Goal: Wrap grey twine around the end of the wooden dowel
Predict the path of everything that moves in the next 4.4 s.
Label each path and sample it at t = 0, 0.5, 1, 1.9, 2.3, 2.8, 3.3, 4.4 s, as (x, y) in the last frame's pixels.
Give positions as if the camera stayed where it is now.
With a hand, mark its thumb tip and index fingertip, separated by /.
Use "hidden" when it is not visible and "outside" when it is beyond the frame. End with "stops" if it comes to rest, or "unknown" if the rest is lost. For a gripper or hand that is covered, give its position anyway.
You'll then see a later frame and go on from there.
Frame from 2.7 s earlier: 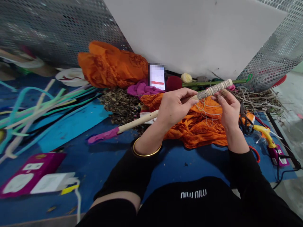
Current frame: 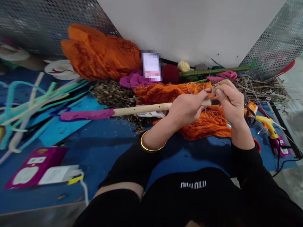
wooden dowel with pink-wrapped end: (156, 107) (153, 106) (153, 104) (136, 96) (133, 96) (129, 101) (134, 108) (144, 109)
grey twine: (214, 101) (216, 101) (218, 100) (201, 80) (200, 78) (219, 92) (202, 86) (204, 87)
left hand: (201, 106)/(205, 96) (203, 104)/(208, 95) (201, 103)/(208, 99) (183, 86)/(191, 80) (181, 84)/(188, 79) (186, 96)/(190, 91) (189, 95)/(193, 87) (198, 92)/(200, 88)
right hand: (215, 89)/(210, 99) (216, 88)/(214, 100) (233, 79)/(228, 90) (238, 74)/(232, 73) (257, 74)/(242, 80) (263, 71)/(251, 76) (245, 80)/(249, 76) (213, 111)/(202, 114)

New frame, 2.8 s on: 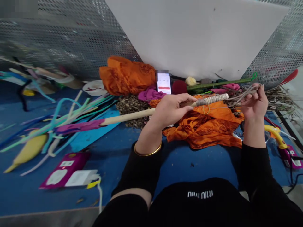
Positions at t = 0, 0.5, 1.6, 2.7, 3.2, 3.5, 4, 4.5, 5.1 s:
wooden dowel with pink-wrapped end: (147, 113) (151, 118) (158, 119) (167, 119) (167, 119) (161, 118) (159, 116) (166, 113) (162, 118)
grey twine: (223, 103) (207, 98) (208, 100) (215, 105) (215, 109) (216, 110) (220, 109) (216, 105) (208, 98)
left hand: (193, 107)/(197, 102) (196, 106)/(199, 99) (204, 103)/(205, 100) (205, 109)/(206, 108) (205, 112)/(208, 111) (206, 114)/(209, 110) (206, 113)/(210, 111) (205, 110)/(209, 105) (201, 103)/(205, 98)
right hand: (262, 83)/(252, 87) (246, 91)/(250, 87) (217, 120)/(207, 122) (223, 109)/(215, 114) (219, 107)/(214, 113) (217, 102)/(214, 111) (223, 99)/(221, 107) (227, 98)/(228, 97) (221, 114)/(214, 120)

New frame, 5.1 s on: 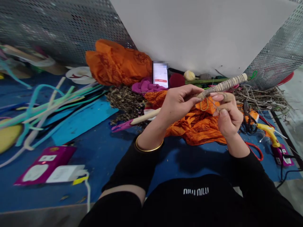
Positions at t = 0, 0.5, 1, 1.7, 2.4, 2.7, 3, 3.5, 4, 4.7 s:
wooden dowel with pink-wrapped end: (159, 112) (170, 111) (173, 112) (170, 114) (161, 112) (162, 106) (164, 108) (159, 110) (166, 111) (169, 108)
grey twine: (209, 95) (214, 101) (215, 102) (215, 104) (216, 105) (221, 101) (215, 101) (207, 94) (213, 101) (213, 96)
left hand: (201, 99)/(206, 94) (207, 103)/(207, 99) (208, 104)/(208, 102) (207, 107)/(209, 106) (209, 109)/(210, 108) (203, 105)/(207, 102) (204, 105)/(207, 100) (201, 96)/(203, 93) (207, 103)/(209, 98) (206, 98)/(203, 95)
right hand: (222, 112)/(214, 117) (219, 109)/(213, 119) (210, 115)/(207, 124) (220, 104)/(215, 111) (218, 99)/(217, 108) (256, 83)/(250, 94) (229, 94)/(233, 97) (209, 104)/(208, 112) (217, 104)/(214, 116) (217, 104)/(212, 115)

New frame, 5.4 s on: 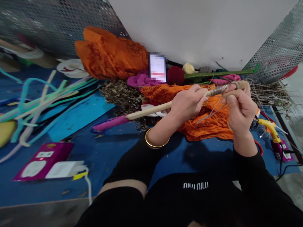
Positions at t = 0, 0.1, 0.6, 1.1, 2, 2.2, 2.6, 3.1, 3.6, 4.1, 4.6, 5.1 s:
wooden dowel with pink-wrapped end: (166, 106) (166, 106) (164, 109) (152, 104) (132, 96) (142, 93) (154, 118) (158, 128) (166, 126) (168, 129) (160, 130) (154, 129)
grey twine: (217, 93) (217, 95) (215, 98) (217, 101) (219, 95) (217, 99) (222, 110) (211, 118) (212, 123) (212, 121) (210, 122) (210, 125)
left hand: (204, 97)/(205, 95) (205, 98)/(207, 95) (206, 99)/(207, 100) (208, 104)/(207, 104) (200, 96)/(206, 93) (200, 100)/(207, 96) (209, 117)/(216, 110) (201, 121)/(206, 114) (205, 122)/(204, 115) (206, 121)/(204, 117) (202, 121)/(204, 118) (203, 125)/(203, 120)
right hand: (229, 96)/(221, 104) (231, 94)/(223, 103) (222, 105)/(221, 111) (221, 94)/(222, 103) (239, 85)/(236, 95) (244, 82)/(243, 92) (227, 111)/(224, 113) (207, 135)/(205, 136) (211, 139)/(207, 145) (201, 144)/(202, 148) (222, 132)/(215, 132) (214, 128)/(212, 130)

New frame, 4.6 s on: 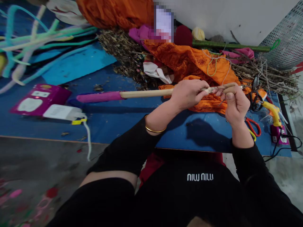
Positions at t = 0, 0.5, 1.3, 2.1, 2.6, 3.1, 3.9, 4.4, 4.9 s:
wooden dowel with pink-wrapped end: (161, 93) (155, 90) (153, 84) (163, 85) (168, 87) (168, 89) (159, 90) (153, 86) (151, 84)
grey twine: (215, 91) (214, 94) (218, 88) (215, 84) (215, 89) (216, 89) (216, 90) (214, 93) (218, 91)
left hand: (206, 92)/(208, 90) (207, 95)/(207, 93) (204, 89)/(207, 86) (205, 87)/(209, 82) (207, 90)/(208, 87) (206, 90)/(209, 86) (206, 92)/(207, 89) (206, 95)/(209, 91) (206, 92)/(210, 89)
right hand: (229, 93)/(219, 99) (220, 91)/(216, 99) (259, 74)/(250, 83) (214, 98)/(211, 105) (211, 98)/(210, 109) (210, 102)/(210, 113) (225, 92)/(217, 98) (216, 91)/(215, 96) unknown

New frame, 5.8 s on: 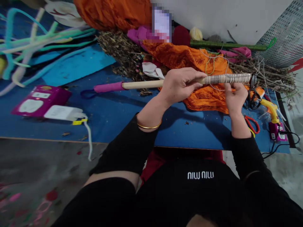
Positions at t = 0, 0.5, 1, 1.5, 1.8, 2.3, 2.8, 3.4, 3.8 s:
wooden dowel with pink-wrapped end: (160, 83) (162, 84) (164, 86) (170, 90) (170, 90) (164, 91) (160, 92) (153, 89) (143, 81)
grey twine: (214, 79) (214, 80) (213, 83) (215, 88) (214, 88) (212, 88) (213, 92) (214, 93) (217, 90)
left hand: (201, 84)/(206, 77) (201, 84)/(207, 77) (204, 85)/(208, 81) (206, 91)/(207, 86) (205, 91)/(206, 87) (202, 90)/(205, 88) (204, 94)/(206, 92) (209, 95)/(210, 93) (203, 90)/(205, 88)
right hand: (226, 82)/(227, 88) (218, 84)/(219, 84) (212, 100)/(207, 104) (213, 96)/(210, 108) (210, 98)/(207, 109) (220, 92)/(215, 99) (218, 88)/(215, 95) (216, 88)/(215, 96) (241, 74)/(238, 83)

